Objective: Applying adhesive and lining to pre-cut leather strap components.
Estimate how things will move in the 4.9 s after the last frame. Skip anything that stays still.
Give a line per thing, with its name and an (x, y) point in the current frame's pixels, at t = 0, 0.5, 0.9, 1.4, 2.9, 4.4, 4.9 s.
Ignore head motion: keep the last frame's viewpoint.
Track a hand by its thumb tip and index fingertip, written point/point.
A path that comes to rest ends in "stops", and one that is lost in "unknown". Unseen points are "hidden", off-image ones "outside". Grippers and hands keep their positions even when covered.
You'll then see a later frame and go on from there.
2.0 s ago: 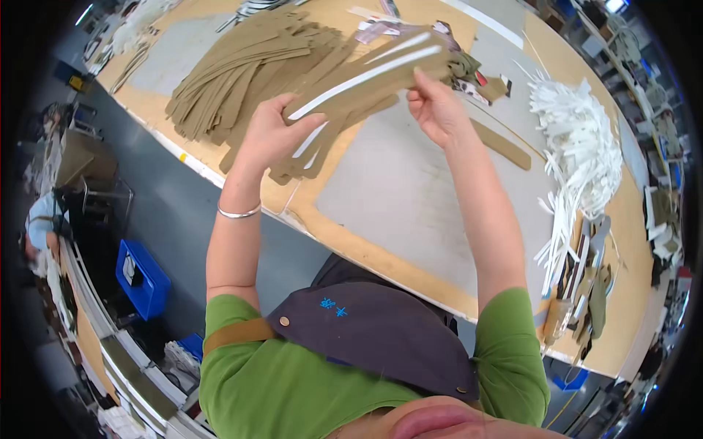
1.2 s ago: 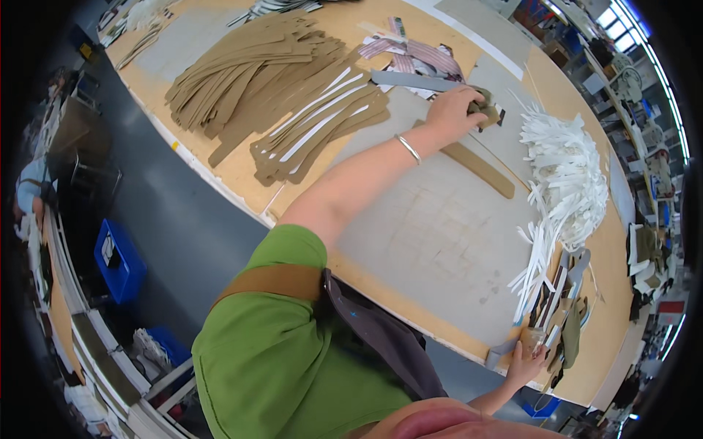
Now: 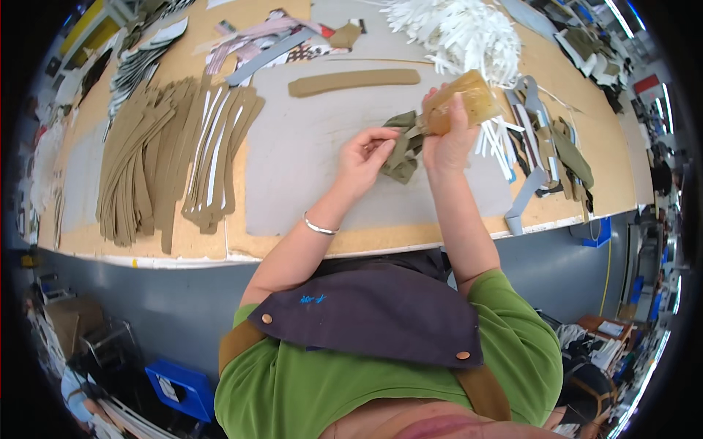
crumpled olive green rag: (402, 147) (404, 184) (359, 98) (267, 56) stops
amber glue squeeze bottle: (459, 104) (457, 108) (514, 128) (533, 170) (528, 182) stops
tan leather strap: (354, 79) (354, 79) (354, 79) (354, 79) (366, 115) stops
tan leather strap: hidden hidden hidden hidden (353, 80) (370, 136) (367, 134)
left hand: (394, 142)/(397, 136) (397, 164)/(386, 174) (347, 110)/(340, 105) (306, 85)/(306, 74) (316, 109)/(311, 102) (310, 140)/(311, 137) (310, 87)/(306, 82)
right hand: (455, 96)/(460, 84) (456, 97)/(442, 93) (499, 131)/(511, 118) (513, 158)/(530, 136) (415, 107)/(421, 95) (420, 126)/(427, 118) (433, 120)/(432, 110)

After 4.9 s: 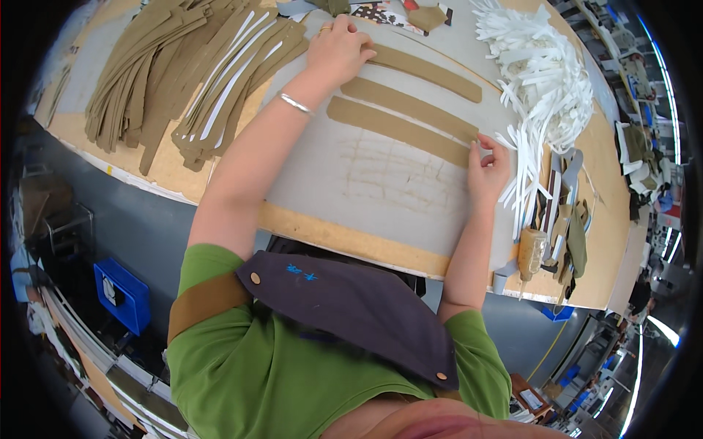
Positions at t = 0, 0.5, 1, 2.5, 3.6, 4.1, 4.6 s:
amber glue squeeze bottle: (532, 252) (532, 252) (532, 252) (532, 252) (576, 269) (505, 167) (435, 142)
tan leather strap: (420, 67) (431, 71) (400, 156) (391, 143) stops
tan leather strap: hidden hidden (415, 67) (387, 187) (385, 181) stops
left hand: (367, 51)/(365, 44) (422, 72)/(419, 63) (343, 141)/(345, 134) (318, 169)/(321, 165) (310, 160)/(313, 150) (306, 161)/(308, 152) (317, 168)/(319, 161)
right hand: (475, 147)/(480, 137) (433, 129)/(409, 120) (461, 170)/(470, 162) (456, 199)/(463, 190) (578, 266)/(585, 261) (518, 179)/(503, 142) (437, 148)/(428, 131)

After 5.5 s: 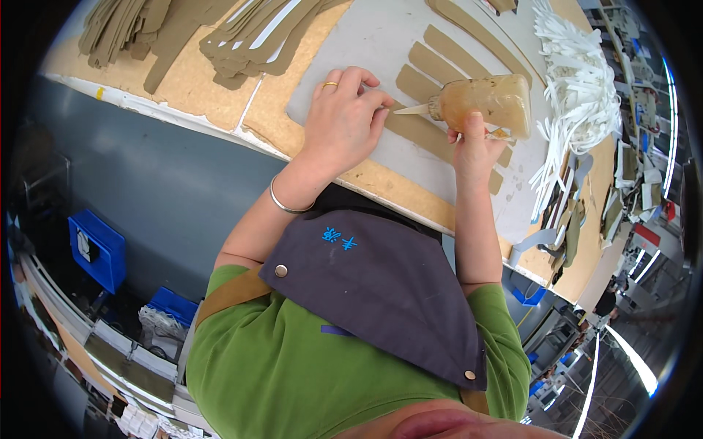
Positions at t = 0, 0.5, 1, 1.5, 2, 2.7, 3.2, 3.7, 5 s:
amber glue squeeze bottle: (481, 105) (478, 103) (497, 119) (522, 152) (542, 186) (574, 220) (511, 87) (498, 77) (557, 169)
left hand: (380, 111)/(385, 107) (380, 112)/(386, 105) (378, 112)/(386, 105) (373, 110)/(380, 101) (368, 109)/(376, 100) (365, 104)/(378, 94) (369, 89)/(393, 78) (365, 92)/(393, 77) (357, 87)/(386, 75)
right hand: (467, 108)/(477, 91) (458, 104)/(476, 89) (482, 118)/(491, 104) (505, 146)/(518, 136) (527, 179)/(535, 171) (586, 238)/(577, 201) (495, 84)/(498, 76) (474, 73)/(489, 68) (544, 160)/(549, 158)

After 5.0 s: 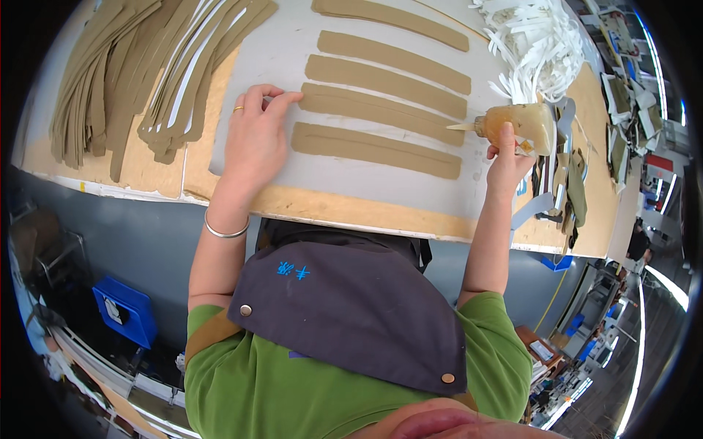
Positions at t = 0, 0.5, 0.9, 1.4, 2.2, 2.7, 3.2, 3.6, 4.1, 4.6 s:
amber glue squeeze bottle: (517, 128) (556, 128) (399, 28) (383, 24) (474, 66) (519, 102) (526, 68) (401, 3) (414, 5) (474, 37)
left hand: (273, 121)/(296, 99) (280, 74)/(302, 62) (285, 86)/(313, 70) (287, 84)/(312, 69) (282, 89)/(310, 72) (278, 87)/(307, 70) (286, 65)/(315, 47) (291, 67)/(321, 51) (290, 68)/(321, 50) (287, 74)/(318, 52)
right hand: (504, 122)/(512, 118) (580, 146)/(553, 109) (396, 33)/(402, 33) (382, 28)/(396, 26) (469, 66)/(479, 66) (511, 99)/(516, 99) (552, 78)/(523, 57) (395, 6)/(406, 9) (408, 9)/(423, 13) (467, 40)/(479, 40)

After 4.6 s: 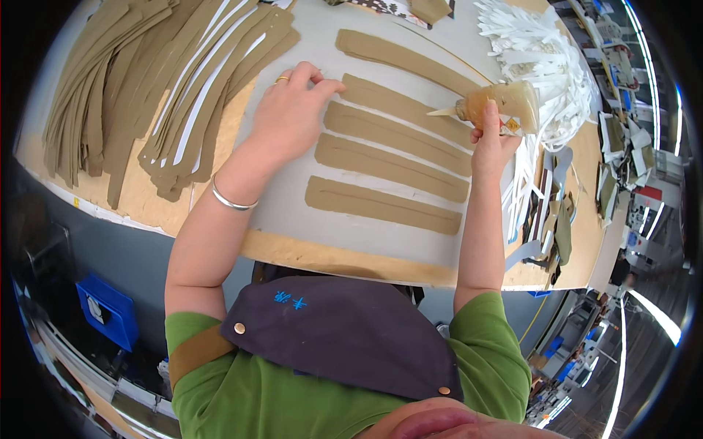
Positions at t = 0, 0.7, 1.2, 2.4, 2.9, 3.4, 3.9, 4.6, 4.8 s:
amber glue squeeze bottle: (500, 109) (537, 149) (534, 255) (528, 261) stops
white lining strip: hidden hidden hidden (533, 184) (562, 213) (394, 245) (389, 195) stops
left hand: (301, 113)/(336, 92) (297, 102)/(331, 89) (298, 89)/(324, 70) (335, 222)/(353, 209) (341, 229)/(361, 215) (384, 247)/(385, 235) (353, 190)/(348, 186) stops
right hand: (487, 100)/(496, 98) (527, 138)/(528, 140) (519, 259)/(528, 256) (537, 204)/(535, 203) (557, 230)/(560, 226) (412, 247)/(414, 242) (432, 207)/(435, 203) stops

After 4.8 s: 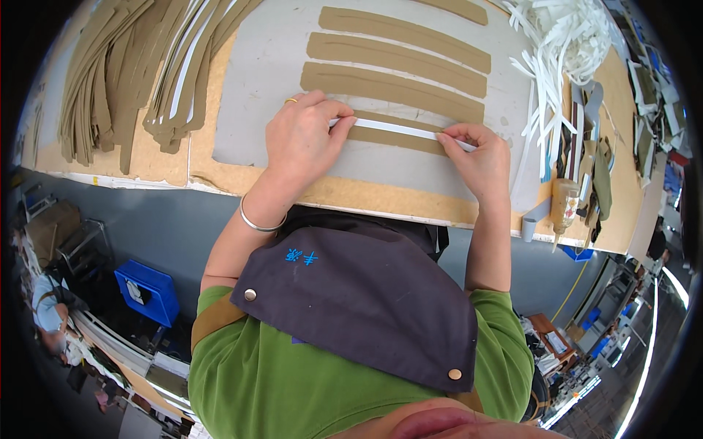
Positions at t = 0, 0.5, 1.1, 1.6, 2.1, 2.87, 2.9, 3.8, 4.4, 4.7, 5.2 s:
white lining strip: (395, 128) (395, 129) (399, 130) (384, 127) (372, 126) (389, 128) stops
white lining strip: hidden hidden hidden hidden hidden hidden hidden (416, 122) (420, 108) (411, 102) (402, 92)
left hand: (346, 119)/(343, 116) (345, 121)/(343, 117) (344, 121)/(342, 116) (347, 121)/(344, 118) (317, 132)/(317, 111) (318, 154)/(323, 121) (318, 154)/(322, 122) (403, 134)/(402, 114) (375, 102)/(384, 105) (374, 90)/(369, 91) (351, 81)/(347, 79)
right hand: (443, 138)/(450, 135) (443, 140)/(451, 135) (466, 144)/(470, 140) (420, 132)/(418, 123) (391, 134)/(384, 121) (423, 166)/(427, 140) (432, 169)/(438, 144) (442, 131)/(439, 131) (468, 112)/(460, 111) (452, 103)/(452, 99) (452, 102)/(455, 99)

